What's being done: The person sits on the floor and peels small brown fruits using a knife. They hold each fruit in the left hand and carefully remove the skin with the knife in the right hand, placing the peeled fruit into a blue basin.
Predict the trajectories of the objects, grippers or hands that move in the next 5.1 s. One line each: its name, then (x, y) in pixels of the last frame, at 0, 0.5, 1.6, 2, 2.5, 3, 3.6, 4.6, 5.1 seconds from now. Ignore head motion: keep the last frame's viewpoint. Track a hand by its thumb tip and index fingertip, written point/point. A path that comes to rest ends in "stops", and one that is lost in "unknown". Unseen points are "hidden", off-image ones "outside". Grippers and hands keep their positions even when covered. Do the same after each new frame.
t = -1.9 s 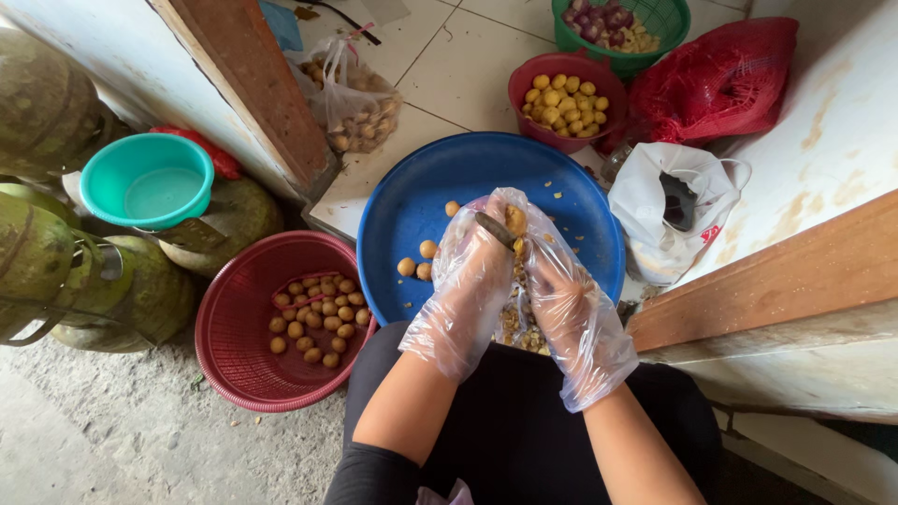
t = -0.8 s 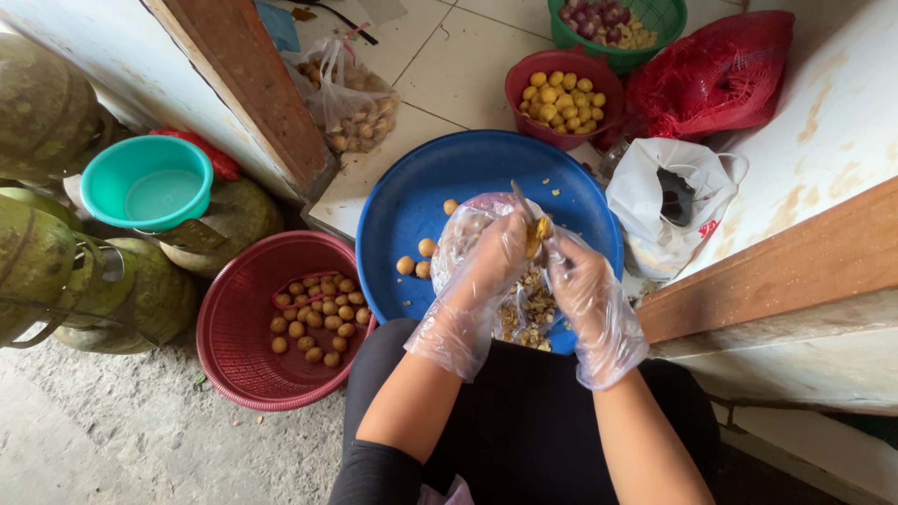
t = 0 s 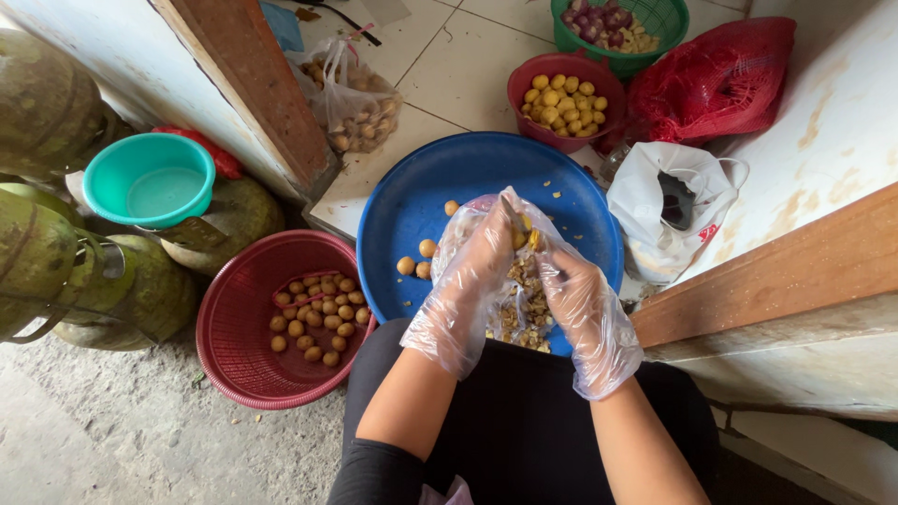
small paring knife: (516, 223) (509, 225) (532, 223) (502, 229) (518, 216) (504, 227) (533, 207) (531, 213) (555, 192)
small yellow-brown fruit: (521, 231) (518, 229) (519, 223) (510, 220) (529, 236) (514, 223) (536, 234) (525, 224) (546, 235)
left hand: (506, 188)/(525, 212) (506, 189)/(528, 215) (499, 187)/(522, 212) (497, 195)/(498, 229) (517, 217)/(530, 248) (496, 197)/(504, 228) (524, 216)/(542, 226) (510, 201)/(511, 213) (529, 208)/(538, 223)
right hand: (536, 257)/(531, 242) (530, 257)/(526, 237) (545, 245)/(524, 244) (531, 261)/(526, 237) (538, 256)/(530, 239) (531, 266)/(522, 243) (541, 240)/(532, 232) (540, 246)/(530, 235) (564, 234)/(534, 229)

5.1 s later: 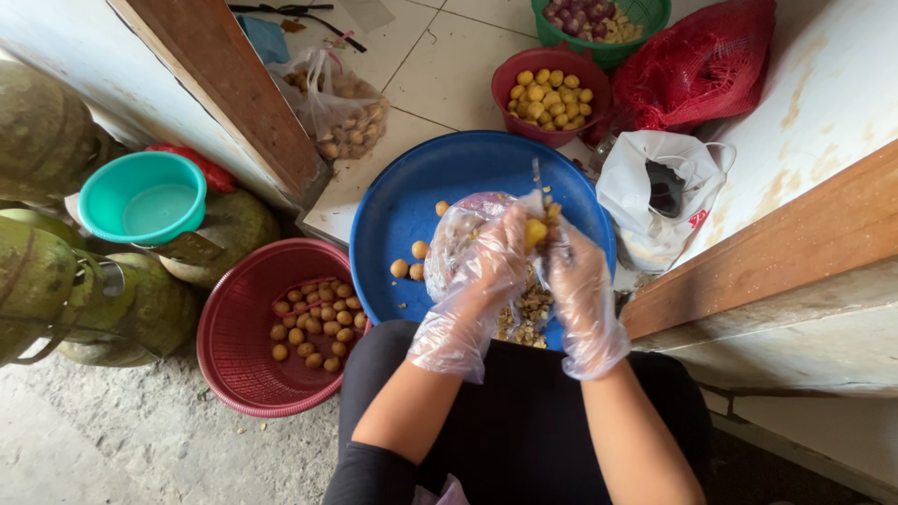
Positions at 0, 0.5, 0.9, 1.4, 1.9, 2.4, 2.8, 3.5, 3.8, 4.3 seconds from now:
small paring knife: (539, 189) (518, 211) (531, 198) (500, 217) (537, 193) (510, 219) (496, 225) (508, 215) (527, 206) (487, 229)
small yellow-brown fruit: (535, 233) (514, 224) (509, 221) (509, 222) (523, 234) (505, 220) (505, 216) (513, 230) (522, 226) (499, 217)
left hand: (515, 207)/(527, 220) (491, 197)/(503, 219) (486, 195)/(500, 219) (490, 203)/(506, 225) (498, 202)/(530, 226) (484, 194)/(498, 233) (489, 205)/(502, 232) (496, 214)/(502, 227) (504, 194)/(533, 200) (495, 209)/(487, 215)
right hand: (550, 231)/(521, 228) (531, 244)/(527, 230) (542, 241)/(530, 239) (521, 257)/(519, 243) (546, 232)/(521, 242) (533, 253)/(530, 250) (523, 252)/(519, 231) (525, 244)/(522, 226) (533, 235)/(523, 238) (517, 262)/(513, 239)

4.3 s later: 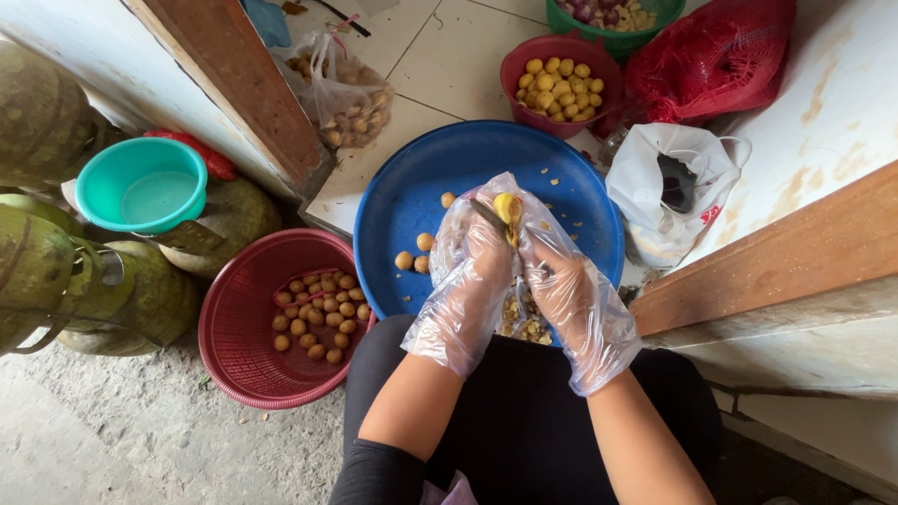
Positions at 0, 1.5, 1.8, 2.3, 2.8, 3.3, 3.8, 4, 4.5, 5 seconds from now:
small paring knife: (494, 220) (506, 210) (531, 189) (505, 214) (519, 204) (519, 208) (518, 208) (531, 190) (520, 213) (514, 216)
small yellow-brown fruit: (507, 209) (517, 209) (535, 226) (512, 209) (526, 222) (521, 220) (519, 214) (534, 227) (517, 212) (518, 209)
left hand: (503, 200)/(494, 207) (497, 198)/(507, 211) (511, 207)/(534, 208) (492, 187)/(503, 202) (510, 197)/(535, 205) (492, 194)/(510, 205) (491, 196)/(512, 208) (512, 196)/(541, 208) (499, 186)/(514, 200) (500, 194)/(510, 209)
right hand: (525, 254)/(520, 231) (534, 244)/(531, 216) (552, 223)/(549, 227) (534, 245)/(531, 228) (538, 227)/(541, 216) (542, 236)/(539, 223) (539, 241)/(533, 239) (549, 228)/(540, 225) (544, 243)/(541, 237) (537, 243)/(533, 236)

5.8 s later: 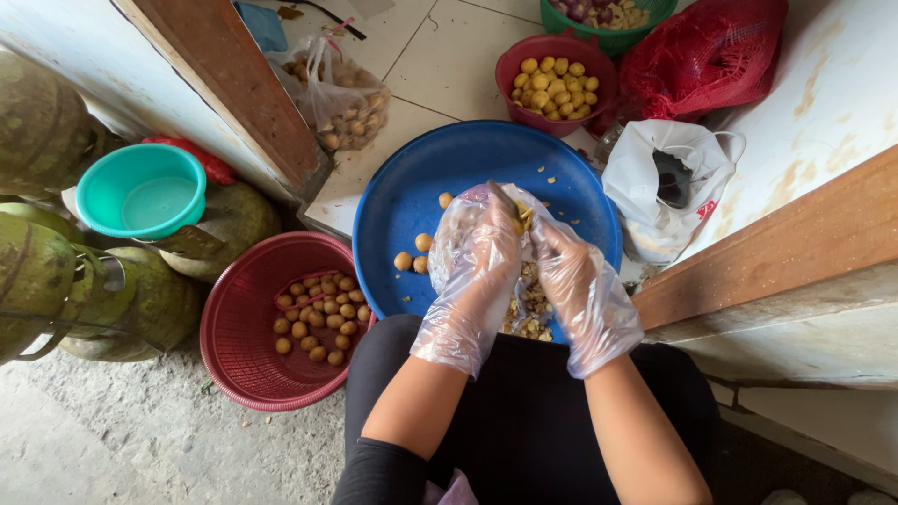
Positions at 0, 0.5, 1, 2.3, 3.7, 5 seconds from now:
small paring knife: (508, 206) (553, 205) (533, 204) (494, 222) (506, 217) (510, 210)
left hand: (492, 199)/(505, 221) (502, 193)/(523, 207) (509, 192)/(522, 217) (490, 203)/(494, 209) (497, 200)/(507, 211) (503, 198)/(516, 219)
right hand: (534, 235)/(531, 219) (569, 220)/(540, 248) (548, 229)/(529, 253) (530, 253)/(523, 221) (533, 249)/(530, 224) (535, 243)/(535, 223)

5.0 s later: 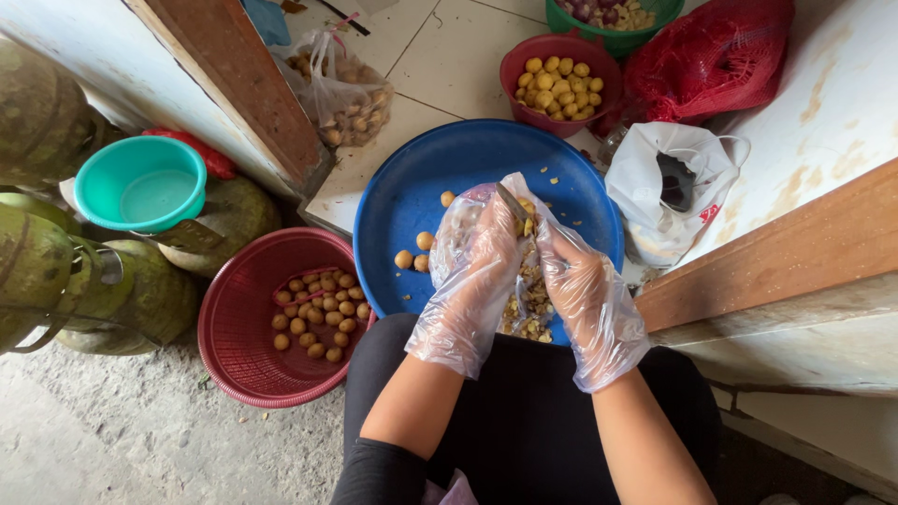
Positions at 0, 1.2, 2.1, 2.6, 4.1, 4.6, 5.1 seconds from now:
small paring knife: (515, 208) (533, 199) (501, 218) (500, 218) (532, 190) (513, 211) (516, 209)
left hand: (509, 195)/(522, 217) (521, 184)/(538, 207) (494, 191)/(507, 212) (495, 194)/(503, 213) (527, 206)/(547, 202) (519, 192)/(523, 209) (518, 215)/(520, 221)
right hand: (540, 242)/(540, 221) (546, 227)/(534, 235) (533, 249)/(527, 217) (532, 243)/(526, 214) (548, 223)/(534, 228) (534, 239)/(529, 218) (538, 236)/(538, 210)

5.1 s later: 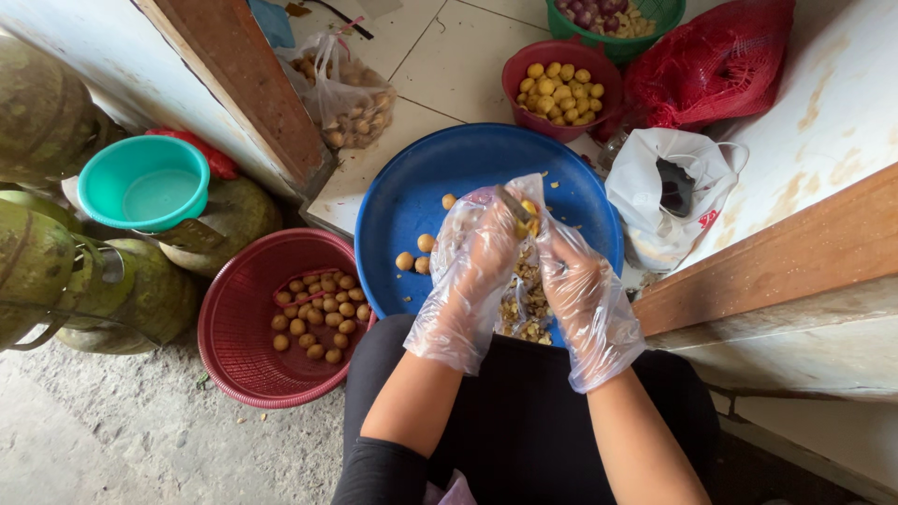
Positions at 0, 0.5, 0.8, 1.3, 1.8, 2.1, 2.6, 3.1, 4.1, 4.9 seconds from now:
small paring knife: (516, 209) (504, 217) (499, 219) (534, 203) (533, 192) (500, 217) (498, 213) (501, 215) (503, 216) (510, 205)
small yellow-brown fruit: (526, 215) (517, 207) (517, 210) (524, 210) (504, 206) (511, 207) (509, 207) (512, 212) (514, 209) (514, 221)
left hand: (519, 215)/(521, 221) (496, 195)/(509, 202) (500, 188)/(516, 198) (506, 183)/(537, 189) (476, 187)/(512, 192) (505, 199)/(515, 214) (494, 192)/(508, 207) (510, 204)/(531, 211) (498, 196)/(518, 215) (495, 200)/(502, 208)
right hand: (538, 236)/(538, 210) (529, 247)/(527, 217) (527, 246)/(521, 214) (543, 231)/(530, 228) (546, 229)/(533, 229) (525, 240)/(525, 216) (525, 248)/(524, 220) (524, 247)/(522, 226) (529, 249)/(523, 234) (526, 234)/(527, 227)

